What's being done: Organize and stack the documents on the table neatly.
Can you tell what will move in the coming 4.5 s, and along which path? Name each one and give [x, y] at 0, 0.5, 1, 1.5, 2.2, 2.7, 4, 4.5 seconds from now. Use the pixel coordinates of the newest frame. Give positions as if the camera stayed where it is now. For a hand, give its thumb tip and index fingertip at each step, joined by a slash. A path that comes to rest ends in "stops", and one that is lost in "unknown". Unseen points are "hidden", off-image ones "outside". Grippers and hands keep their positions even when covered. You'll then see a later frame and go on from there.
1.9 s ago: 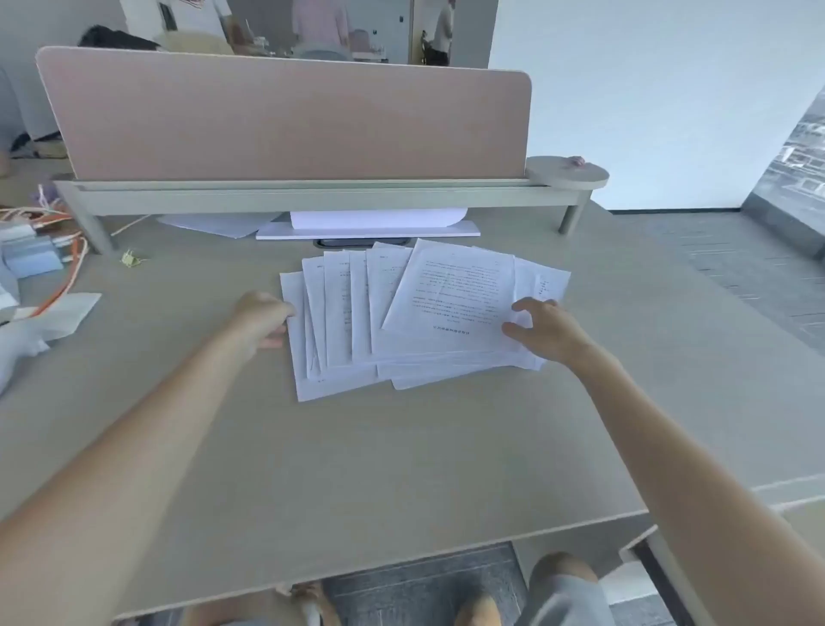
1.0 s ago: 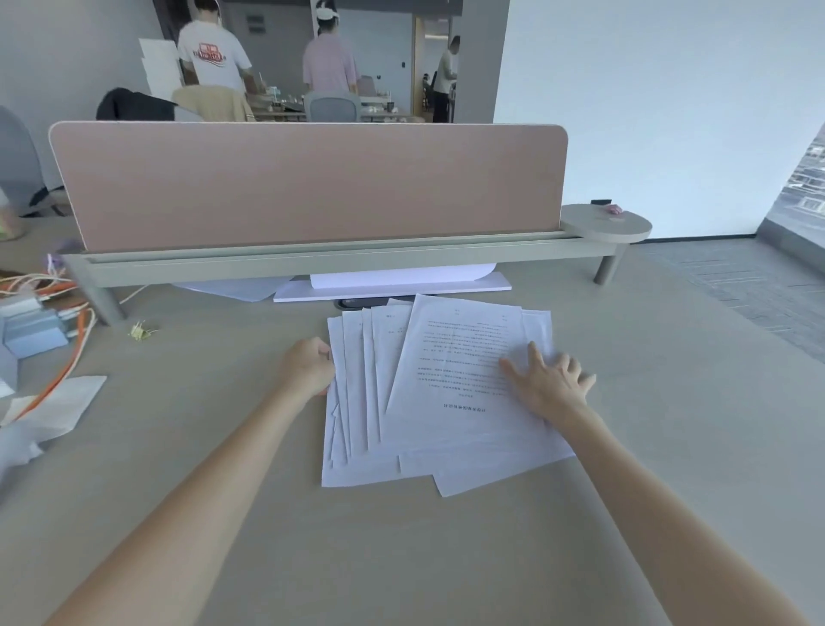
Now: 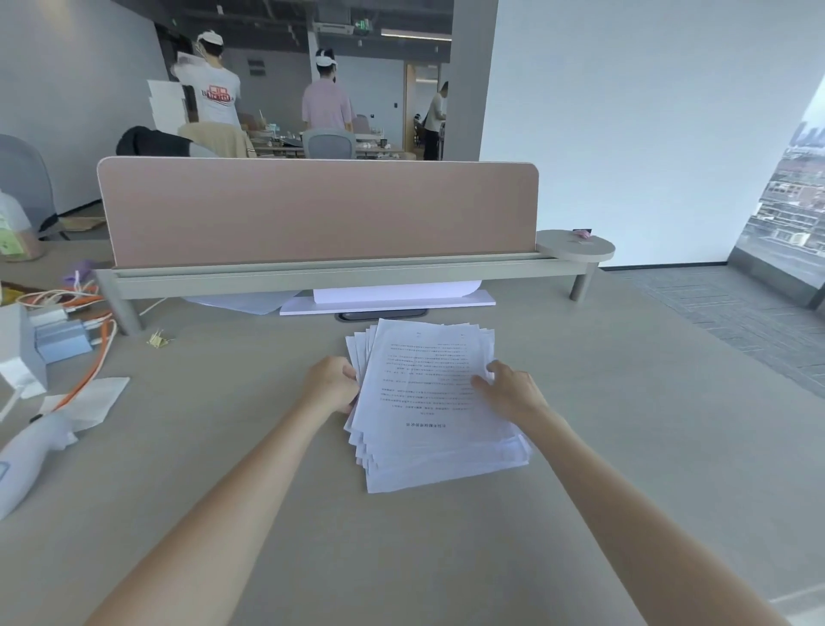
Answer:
stack of printed white documents: [432, 401] [422, 396] [401, 409] [384, 318] [371, 316] [378, 323] [401, 346] [403, 362]
left hand: [342, 386]/[359, 381] [357, 374]/[360, 376] [358, 385]/[337, 374] [323, 317]/[322, 286] [316, 336]/[308, 319] [332, 316]/[323, 303] [353, 297]/[346, 290] [359, 314]/[353, 306]
right hand: [478, 375]/[490, 367] [459, 366]/[474, 354] [445, 395]/[440, 392] [452, 328]/[449, 307] [441, 345]/[430, 308] [433, 318]/[443, 286] [471, 257]/[522, 175] [473, 268]/[476, 203]

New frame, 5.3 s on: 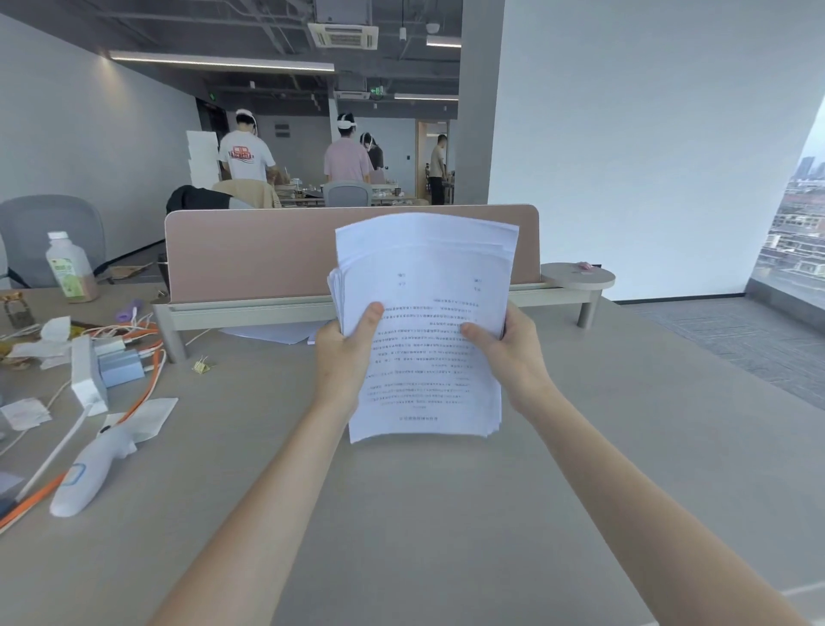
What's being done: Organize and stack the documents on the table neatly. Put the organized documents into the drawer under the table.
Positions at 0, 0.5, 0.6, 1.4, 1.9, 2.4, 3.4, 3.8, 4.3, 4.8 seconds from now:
stack of printed white documents: [423, 329] [417, 343] [418, 343] [418, 355] [421, 356] [427, 349] [424, 346] [428, 361] [513, 389] [712, 505]
left hand: [379, 302]/[383, 314] [384, 330]/[380, 329] [386, 331]/[380, 331] [392, 356]/[388, 354] [391, 357]/[389, 361] [398, 358]/[394, 357] [399, 368]/[397, 372] [384, 355]/[390, 365] [450, 378]/[455, 386] [614, 471]/[610, 473]
right hand: [466, 327]/[467, 308] [457, 343]/[463, 326] [467, 319]/[482, 293] [465, 277]/[448, 250] [463, 307]/[479, 287] [474, 325]/[480, 322] [474, 368]/[470, 363] [472, 375]/[471, 374] [569, 403]/[561, 398] [790, 528]/[782, 520]

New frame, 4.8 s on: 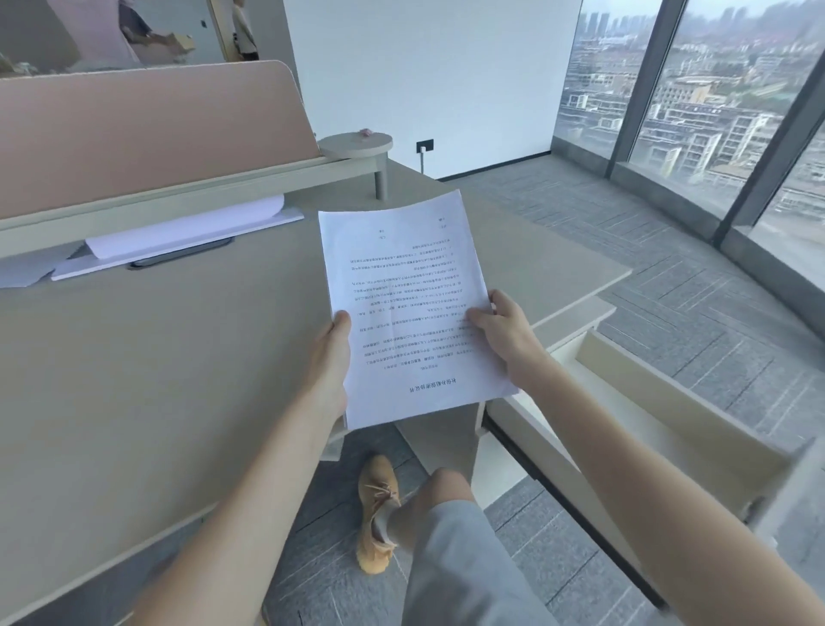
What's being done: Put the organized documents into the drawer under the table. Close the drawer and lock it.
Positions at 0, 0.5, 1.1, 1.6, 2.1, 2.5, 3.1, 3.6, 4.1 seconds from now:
stack of printed white documents: [410, 312] [599, 357] [668, 413] [655, 440] [625, 440] [637, 447] stops
light grey cabinet drawer: [651, 445] [651, 445] [651, 445] [651, 445] [651, 445] [651, 445] [681, 460] [659, 438] [600, 402]
left hand: [345, 311]/[355, 315] [531, 350]/[538, 365] [611, 414]/[614, 403] [602, 451]/[599, 467] [607, 476]/[590, 480] [613, 426]/[596, 426] [550, 351]/[561, 299] [549, 338]/[572, 291] [540, 320]/[577, 286]
right hand: [471, 313]/[470, 309] [653, 366]/[642, 350] [715, 416]/[699, 410] [694, 417]/[663, 402] [680, 422]/[656, 399] [686, 417]/[678, 411] [804, 514]/[806, 481] [746, 524]/[776, 464] [648, 452]/[684, 400]

